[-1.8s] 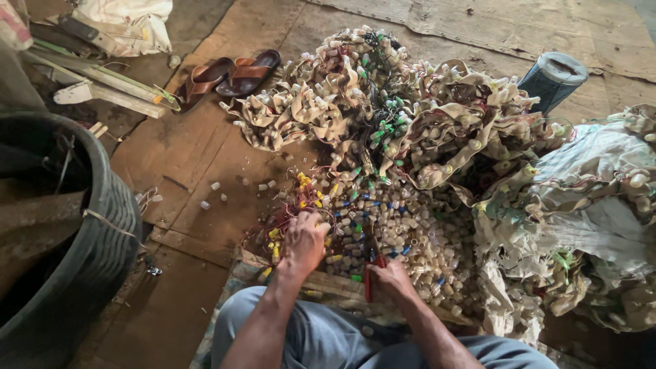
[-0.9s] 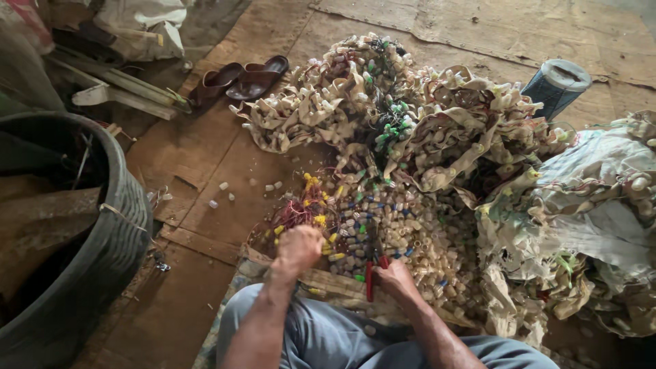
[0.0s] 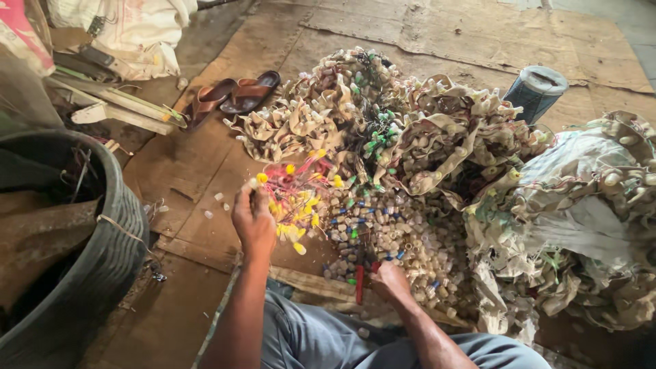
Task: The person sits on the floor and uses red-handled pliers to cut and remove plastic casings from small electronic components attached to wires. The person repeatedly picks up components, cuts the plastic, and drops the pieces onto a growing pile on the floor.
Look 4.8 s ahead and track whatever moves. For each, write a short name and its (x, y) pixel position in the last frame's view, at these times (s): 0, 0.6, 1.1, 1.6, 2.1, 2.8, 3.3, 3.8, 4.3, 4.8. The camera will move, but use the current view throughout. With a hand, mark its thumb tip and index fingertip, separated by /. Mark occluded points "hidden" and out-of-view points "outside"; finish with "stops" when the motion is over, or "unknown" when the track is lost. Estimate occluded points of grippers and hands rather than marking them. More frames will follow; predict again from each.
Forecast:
red-handled pliers: (364, 265) (365, 271) (362, 263) (365, 288) (361, 281) (359, 272) (360, 280) (363, 268) (342, 262) (338, 263)
red wire string with yellow bulbs: (297, 200) (298, 229) (292, 223) (296, 219) (298, 220) (297, 220) (297, 217) (296, 217) (291, 216) (291, 215)
left hand: (263, 191)/(262, 184) (274, 222)/(272, 218) (326, 251)/(327, 248) (333, 253)/(333, 248) (334, 253)/(333, 255) (334, 251)/(334, 252) (324, 247)/(327, 238) (330, 234)/(329, 233) (310, 219)/(310, 218) (315, 223)/(315, 222)
right hand: (365, 272)/(372, 274) (367, 274)/(374, 273) (363, 262)/(372, 254) (349, 248)/(343, 250) (350, 252)/(348, 244) (371, 238)/(378, 227) (357, 243)/(354, 245) (362, 267)/(378, 261) (346, 288)/(342, 274) (345, 291)/(339, 277)

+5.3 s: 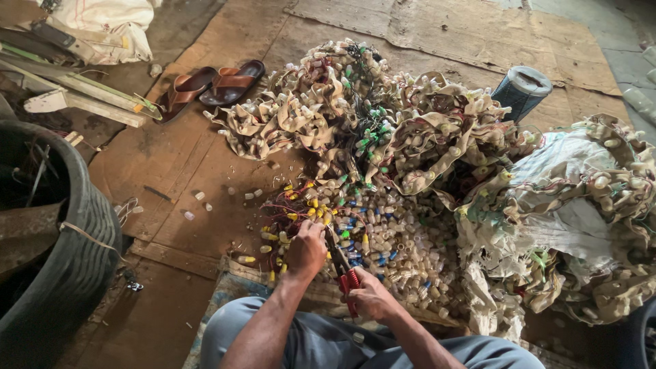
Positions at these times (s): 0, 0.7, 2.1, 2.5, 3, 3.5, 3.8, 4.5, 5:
red-handled pliers: (343, 269) (381, 259) hidden hidden hidden (408, 282) (399, 275) (380, 262) (349, 266)
left hand: (325, 232)/(323, 227) (334, 236)/(333, 234) (354, 258)/(354, 250) (352, 251)/(350, 248) (352, 252)/(350, 249) (350, 251)/(350, 245) (354, 254)/(354, 238) (336, 231)/(334, 228) (327, 224)/(329, 224)
right hand: (344, 298)/(345, 284) (374, 249)/(373, 264) (365, 245)/(359, 256) (362, 250)/(359, 246) (362, 248)/(359, 247) (364, 245)/(359, 243) (370, 241)/(364, 243) (374, 268)/(380, 282) (350, 283)/(348, 288)

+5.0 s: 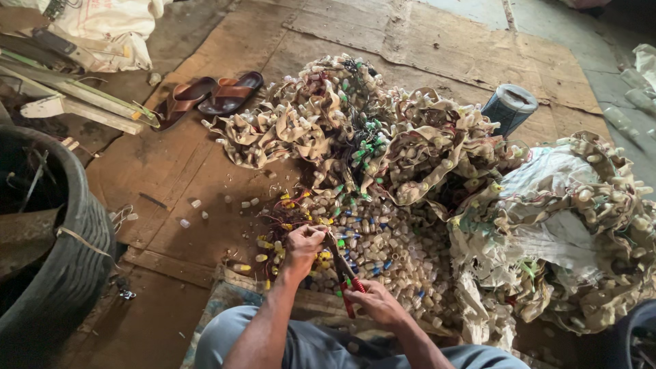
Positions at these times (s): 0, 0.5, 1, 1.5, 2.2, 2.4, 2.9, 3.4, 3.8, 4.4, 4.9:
red-handled pliers: (344, 274) (345, 274) (346, 274) (347, 278) (368, 266) (363, 272) (363, 292) (367, 313) (365, 307) (362, 293) (364, 312)
red wire string with yellow bulbs: (290, 225) (291, 225) (291, 226) (290, 226) (304, 228) stops
left hand: (323, 232)/(324, 232) (324, 237)/(325, 235) (323, 238)/(324, 235) (328, 233)/(329, 231) (295, 217)/(295, 214) (311, 254)/(312, 253) (326, 257)/(326, 254) (321, 261)/(328, 256) (324, 257)/(328, 254) (324, 255)/(328, 255) (326, 259)/(327, 243)
right hand: (345, 291)/(343, 296) (345, 292)/(343, 294) (344, 290)/(347, 289) (345, 275)/(341, 293) (370, 264)/(368, 272) (363, 276)/(365, 286) (366, 282)/(374, 278) (338, 256)/(332, 251) (349, 266)/(344, 247) (357, 250)/(360, 234) (348, 248)/(343, 249)

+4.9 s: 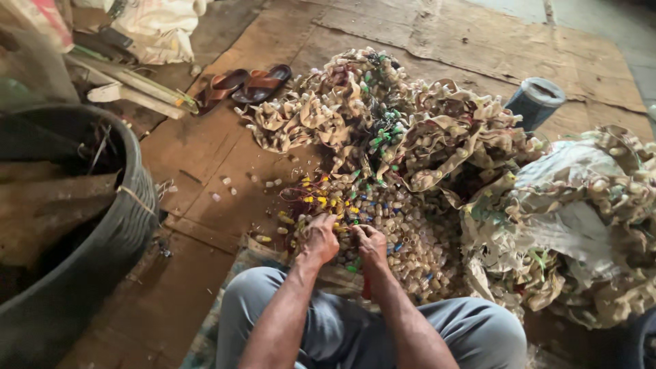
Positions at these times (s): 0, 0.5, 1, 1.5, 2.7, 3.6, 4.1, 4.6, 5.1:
red-handled pliers: (367, 285) (367, 268) (367, 247) (348, 256) (348, 257) (366, 251) (363, 265) (358, 276) (359, 272)
left hand: (334, 232)/(335, 219) (339, 226)/(338, 225) (332, 215)/(332, 216) (331, 216)/(331, 220) (329, 226)/(332, 225) (320, 207)/(322, 204) (328, 237)/(331, 237) (335, 239)/(338, 240) (333, 241)/(339, 238)
right hand: (355, 226)/(351, 227) (375, 260)/(380, 261) (365, 267)/(363, 256) (350, 284)/(348, 270) (345, 283)/(348, 269) (362, 257)/(362, 258) (367, 248)/(379, 239) (354, 240)/(354, 237) (355, 244)/(356, 230)

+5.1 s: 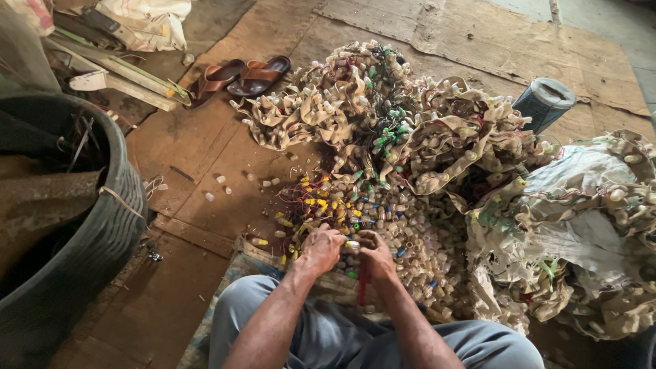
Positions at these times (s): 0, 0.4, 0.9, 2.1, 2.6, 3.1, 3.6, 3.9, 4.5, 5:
red-handled pliers: (363, 279) (364, 274) (362, 279) (354, 263) (353, 262) (354, 264) (354, 259) stops
left hand: (335, 246)/(342, 243) (335, 246)/(341, 246) (336, 243)/(345, 230) (326, 220)/(327, 218) (327, 224)/(329, 222) (327, 225)/(332, 224) (330, 224)/(332, 225) (333, 218)/(333, 219) (325, 225)/(332, 221) (326, 227)/(331, 225)
right hand: (359, 250)/(359, 235) (372, 243)/(381, 227) (360, 238)/(357, 239) (357, 288)/(354, 270) (356, 288)/(354, 271) (354, 287)/(354, 271) (348, 271)/(355, 276) (345, 267)/(350, 279) (352, 275)/(356, 272) (345, 269)/(349, 273)

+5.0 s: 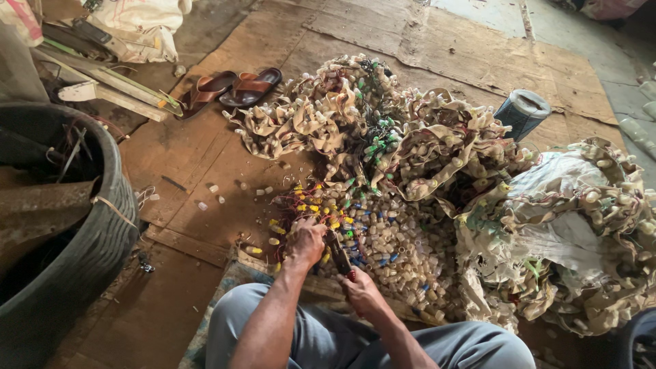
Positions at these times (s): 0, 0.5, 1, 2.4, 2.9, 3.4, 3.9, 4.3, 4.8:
red-handled pliers: (342, 262) (364, 267) (372, 284) stops
thin beige strip: hidden hidden hidden (364, 242) (380, 248) hidden hidden hidden hidden
left hand: (318, 234)/(324, 232) (327, 233)/(329, 228) (323, 235)/(326, 234) (343, 246)/(345, 246) (339, 231)/(341, 229) (326, 250)/(327, 248) (327, 242)/(325, 241) (330, 245)/(328, 247) (328, 249)/(330, 249)
right hand: (338, 276)/(342, 280) (357, 269)/(362, 278) (380, 267)/(383, 250) (364, 265)/(369, 254) (401, 261)/(397, 257) (516, 352)/(518, 339) (403, 276)/(396, 258) (346, 240)/(343, 246) (343, 240)/(342, 247)

